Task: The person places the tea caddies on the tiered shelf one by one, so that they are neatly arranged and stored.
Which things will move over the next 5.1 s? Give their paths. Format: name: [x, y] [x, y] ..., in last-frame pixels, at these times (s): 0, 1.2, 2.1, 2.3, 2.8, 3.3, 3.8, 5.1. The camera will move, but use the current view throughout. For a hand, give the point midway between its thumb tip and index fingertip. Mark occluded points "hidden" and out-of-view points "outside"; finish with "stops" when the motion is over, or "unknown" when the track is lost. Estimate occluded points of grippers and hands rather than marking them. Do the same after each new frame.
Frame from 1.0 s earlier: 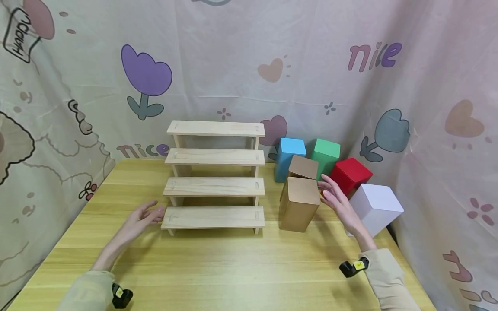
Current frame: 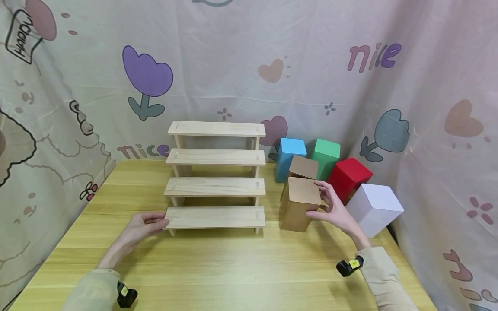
gold tea caddy: [300, 204] [299, 203] [293, 173] [288, 161] [269, 136] [240, 115] [220, 103] [198, 102]
right hand: [309, 198] [308, 198] [303, 163] [297, 150] [277, 121] [247, 97] [224, 85] [202, 82]

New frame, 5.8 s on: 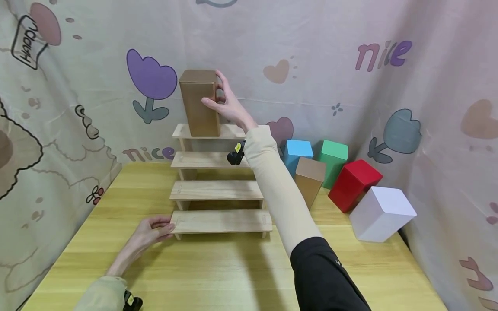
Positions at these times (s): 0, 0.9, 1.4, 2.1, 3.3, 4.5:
white tea caddy: [383, 214] [383, 214] [383, 214] [383, 214] [383, 214] [371, 215]
right hand: [204, 82] [209, 82] [225, 85] [281, 120] [385, 183] [386, 204]

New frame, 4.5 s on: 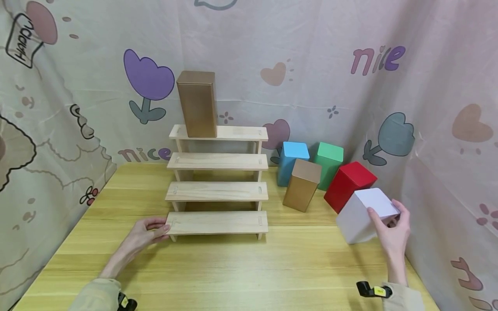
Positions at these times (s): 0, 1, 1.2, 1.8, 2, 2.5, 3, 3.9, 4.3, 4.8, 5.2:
white tea caddy: [366, 215] [339, 214] [337, 213] [334, 213] [334, 213] [334, 213] [334, 212] [337, 205] [335, 197] [341, 184] [347, 172]
right hand: [381, 206] [353, 205] [352, 204] [346, 207] [346, 208] [346, 209] [347, 208] [350, 202] [349, 192] [358, 176] [364, 160]

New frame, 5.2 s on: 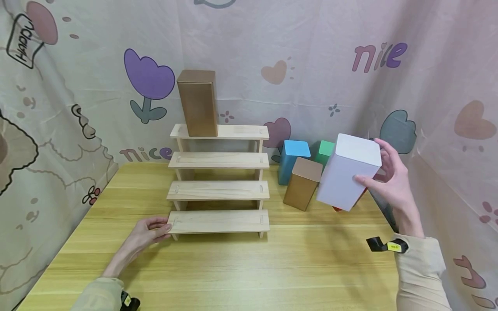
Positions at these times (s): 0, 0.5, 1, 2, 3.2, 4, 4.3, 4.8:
white tea caddy: [349, 171] [336, 153] [304, 136] [261, 113] [248, 106] [245, 103] stops
right hand: [365, 159] [350, 137] [314, 118] [269, 92] [254, 84] [250, 85] stops

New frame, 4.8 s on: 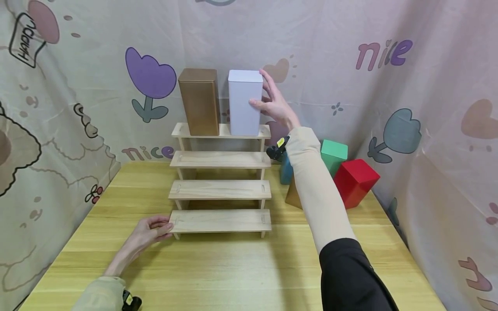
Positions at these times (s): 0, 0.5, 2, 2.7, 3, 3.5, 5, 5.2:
right hand: [250, 83] [250, 84] [251, 79] [269, 86] [276, 94] [288, 117] [316, 166] [315, 170]

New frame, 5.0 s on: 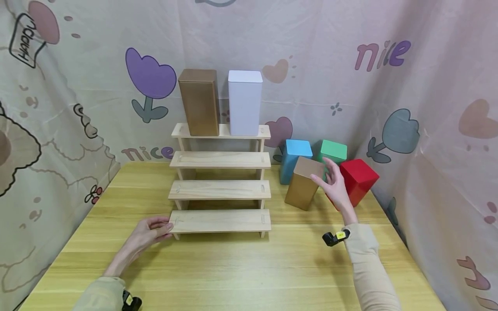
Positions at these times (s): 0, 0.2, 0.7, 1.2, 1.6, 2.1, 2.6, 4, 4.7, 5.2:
gold tea caddy: [304, 183] [304, 183] [304, 183] [304, 183] [304, 183] [304, 183] [304, 182] [300, 176] [301, 169] [299, 164]
right hand: [316, 166] [314, 170] [313, 174] [312, 175] [312, 176] [312, 176] [313, 175] [309, 169] [309, 163] [305, 157]

